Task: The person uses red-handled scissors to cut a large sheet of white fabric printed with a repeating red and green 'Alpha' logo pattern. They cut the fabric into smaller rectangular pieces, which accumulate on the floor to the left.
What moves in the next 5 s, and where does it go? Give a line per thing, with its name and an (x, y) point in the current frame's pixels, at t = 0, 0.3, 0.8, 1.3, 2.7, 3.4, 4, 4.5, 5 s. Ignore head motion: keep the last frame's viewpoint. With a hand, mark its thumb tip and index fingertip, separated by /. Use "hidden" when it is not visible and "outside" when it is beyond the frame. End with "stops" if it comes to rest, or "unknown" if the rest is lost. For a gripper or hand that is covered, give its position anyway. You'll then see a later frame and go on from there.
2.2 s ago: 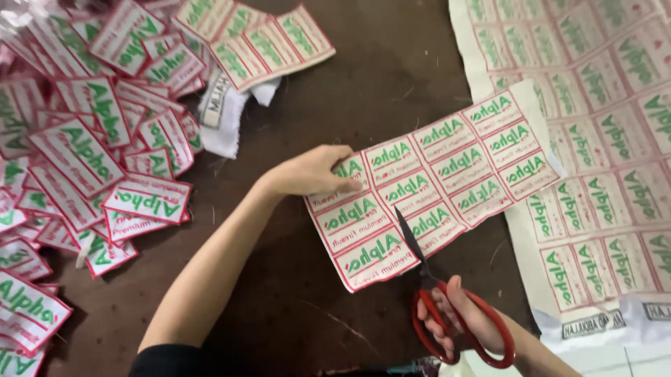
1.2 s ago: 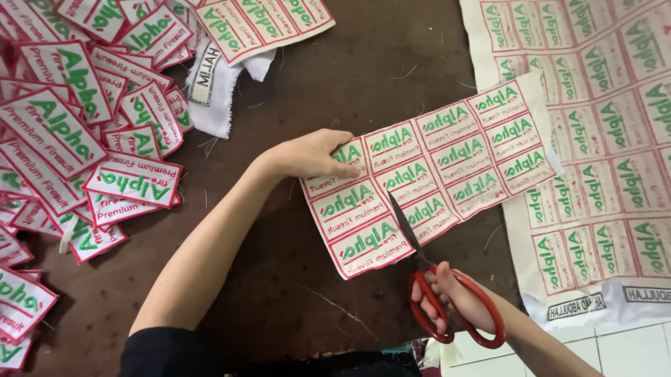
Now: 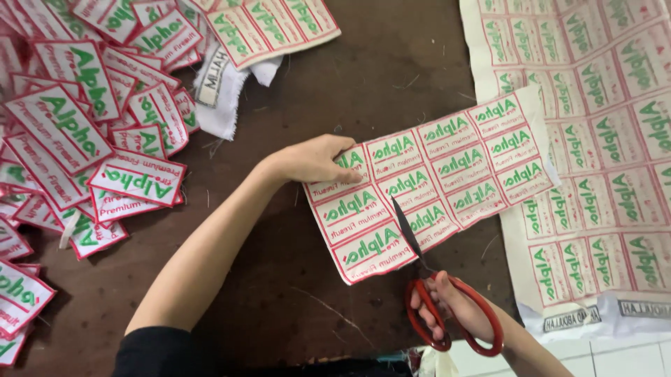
Alpha logo fabric strip: (432, 180) (434, 182) (430, 185) (431, 180) (426, 184) (427, 188) (425, 182) (418, 179) (416, 178)
left hand: (358, 178)/(352, 168) (360, 177)/(354, 166) (358, 178)/(353, 165) (360, 179)/(353, 169) (371, 173)/(375, 159) (374, 172)/(386, 150) (373, 173)/(386, 152) (366, 171)/(381, 151) (370, 179)/(384, 153)
right hand: (442, 271)/(414, 306) (441, 269)/(417, 306) (440, 263)/(418, 281) (438, 270)/(415, 307) (470, 285)/(415, 311) (470, 299)/(428, 307) (467, 285)/(401, 291) (465, 281)/(388, 263) (461, 279)/(401, 295)

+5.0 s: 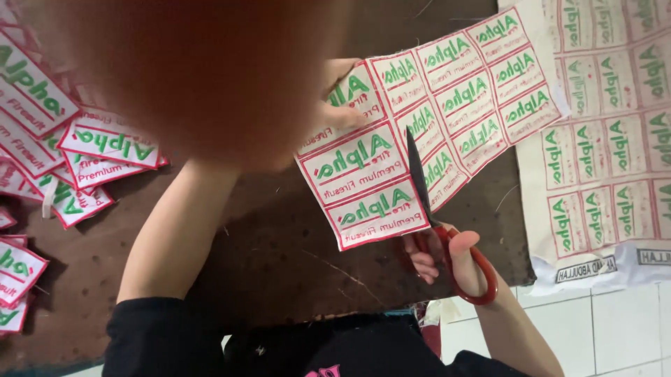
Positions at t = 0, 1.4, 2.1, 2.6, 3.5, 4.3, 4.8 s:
red-handled scissors: (435, 228) (432, 226) (434, 230) (439, 233) (431, 227) (423, 216) (422, 222)
left hand: (373, 129)/(389, 97) (367, 120)/(382, 102) (366, 121)/(378, 106) (367, 118)/(386, 98) (359, 123)/(389, 93) (355, 129)/(380, 110) (369, 124)/(385, 105)
right hand: (475, 238)/(408, 255) (471, 235)/(411, 256) (475, 239)/(407, 261) (474, 250)/(426, 257) (465, 241)/(412, 254) (453, 229)/(389, 238) (458, 233)/(403, 251)

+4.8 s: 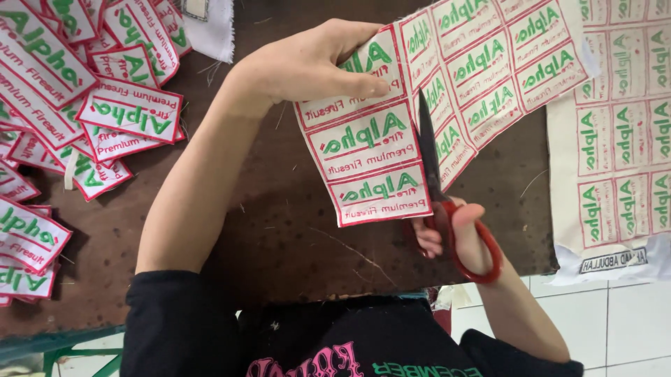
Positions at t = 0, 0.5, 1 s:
red-handled scissors: (440, 199) (449, 197) (432, 172)
left hand: (390, 90)/(408, 70) (384, 100)/(389, 88) (379, 83)/(398, 86)
right hand: (479, 212)/(419, 229) (494, 204)/(432, 240) (484, 180)/(415, 208)

